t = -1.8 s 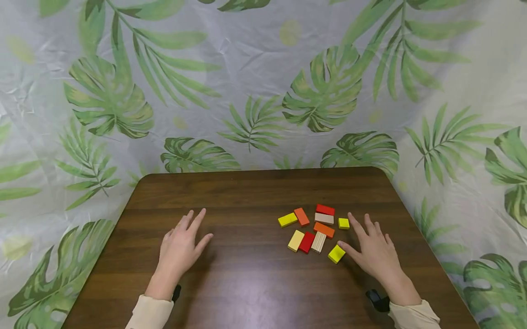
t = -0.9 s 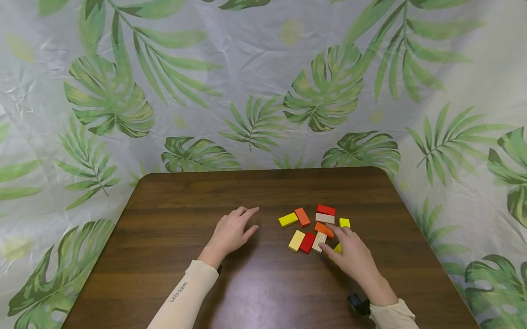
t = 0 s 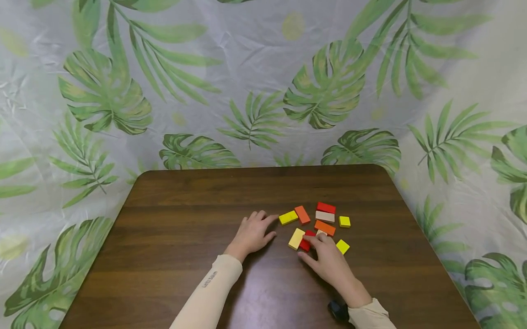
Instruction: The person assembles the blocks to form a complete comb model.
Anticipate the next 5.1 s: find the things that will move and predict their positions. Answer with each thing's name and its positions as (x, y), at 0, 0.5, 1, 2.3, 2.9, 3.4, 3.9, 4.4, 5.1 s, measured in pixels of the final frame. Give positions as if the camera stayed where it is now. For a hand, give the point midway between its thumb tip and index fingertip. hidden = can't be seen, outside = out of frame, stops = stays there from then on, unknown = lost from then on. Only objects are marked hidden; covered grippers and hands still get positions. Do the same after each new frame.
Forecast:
bright yellow rectangular block: (288, 218) (288, 218) (287, 217) (269, 226) (269, 227) (267, 227) (250, 215) (245, 212) (245, 211)
left hand: (283, 224) (286, 224) (284, 225) (269, 231) (273, 223) (272, 227) (256, 217) (251, 213) (249, 211)

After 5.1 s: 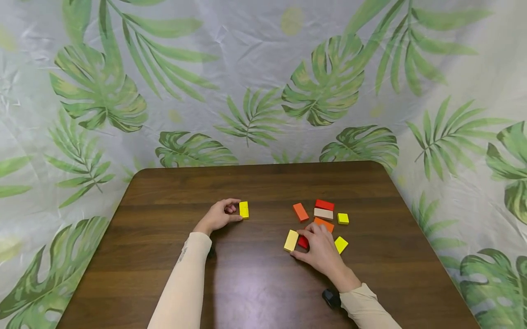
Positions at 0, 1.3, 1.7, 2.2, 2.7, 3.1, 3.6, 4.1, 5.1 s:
pale yellow rectangular block: (291, 240) (257, 234) (252, 232) (249, 229) (247, 227) stops
right hand: (300, 242) (265, 234) (260, 230) (257, 227) stops

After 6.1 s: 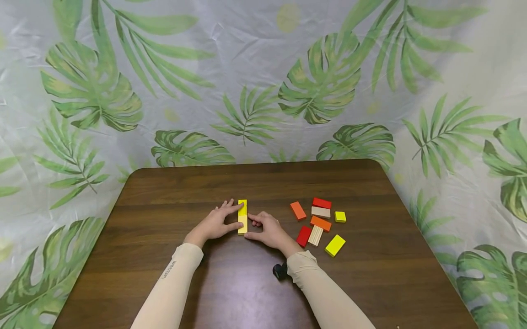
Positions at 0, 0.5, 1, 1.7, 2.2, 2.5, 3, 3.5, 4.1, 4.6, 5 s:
red rectangular block: (304, 236) (304, 236) (304, 236) (304, 236) (304, 236) (304, 236) (304, 236) (304, 236) (298, 237) (293, 236) (292, 236)
right hand: (251, 224) (251, 224) (251, 224) (261, 224) (289, 216) (305, 224) (312, 230) (310, 235) (303, 235) (299, 236) (297, 236)

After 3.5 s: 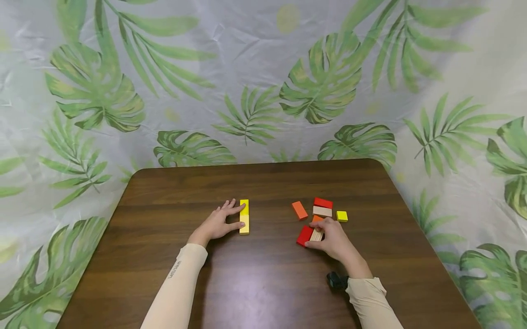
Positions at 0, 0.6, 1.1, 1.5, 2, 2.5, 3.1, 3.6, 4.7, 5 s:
red rectangular block: (305, 236) (299, 236) (294, 236) (293, 236) (292, 235) (292, 235) (286, 233) (274, 235) (244, 241) (244, 242)
right hand: (311, 234) (305, 235) (301, 236) (299, 236) (300, 235) (300, 236) (295, 234) (282, 235) (253, 241) (253, 241)

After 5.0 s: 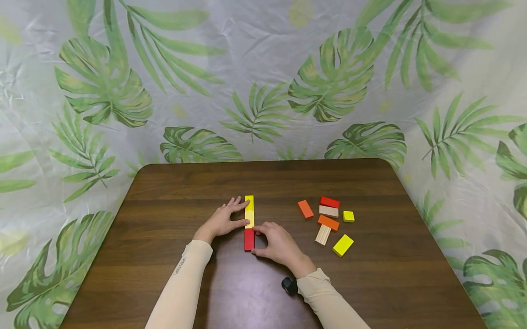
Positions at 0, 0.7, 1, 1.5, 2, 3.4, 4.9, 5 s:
right hand: (258, 239) (257, 239) (257, 239) (256, 237) (256, 237) (283, 226) (357, 213) (357, 214)

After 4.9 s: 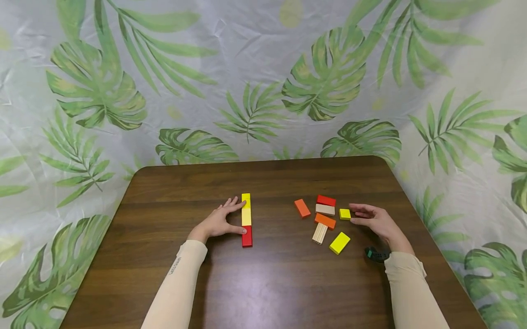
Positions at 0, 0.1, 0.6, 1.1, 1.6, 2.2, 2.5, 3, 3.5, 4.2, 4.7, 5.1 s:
small yellow square block: (345, 214) (345, 214) (345, 214) (345, 214) (343, 214) (343, 214) (344, 213) (346, 212) (330, 209) (290, 228) (268, 246) (257, 252)
right hand: (353, 211) (354, 211) (352, 213) (351, 214) (351, 214) (350, 214) (351, 213) (353, 211) (339, 210) (298, 229) (276, 246) (265, 250)

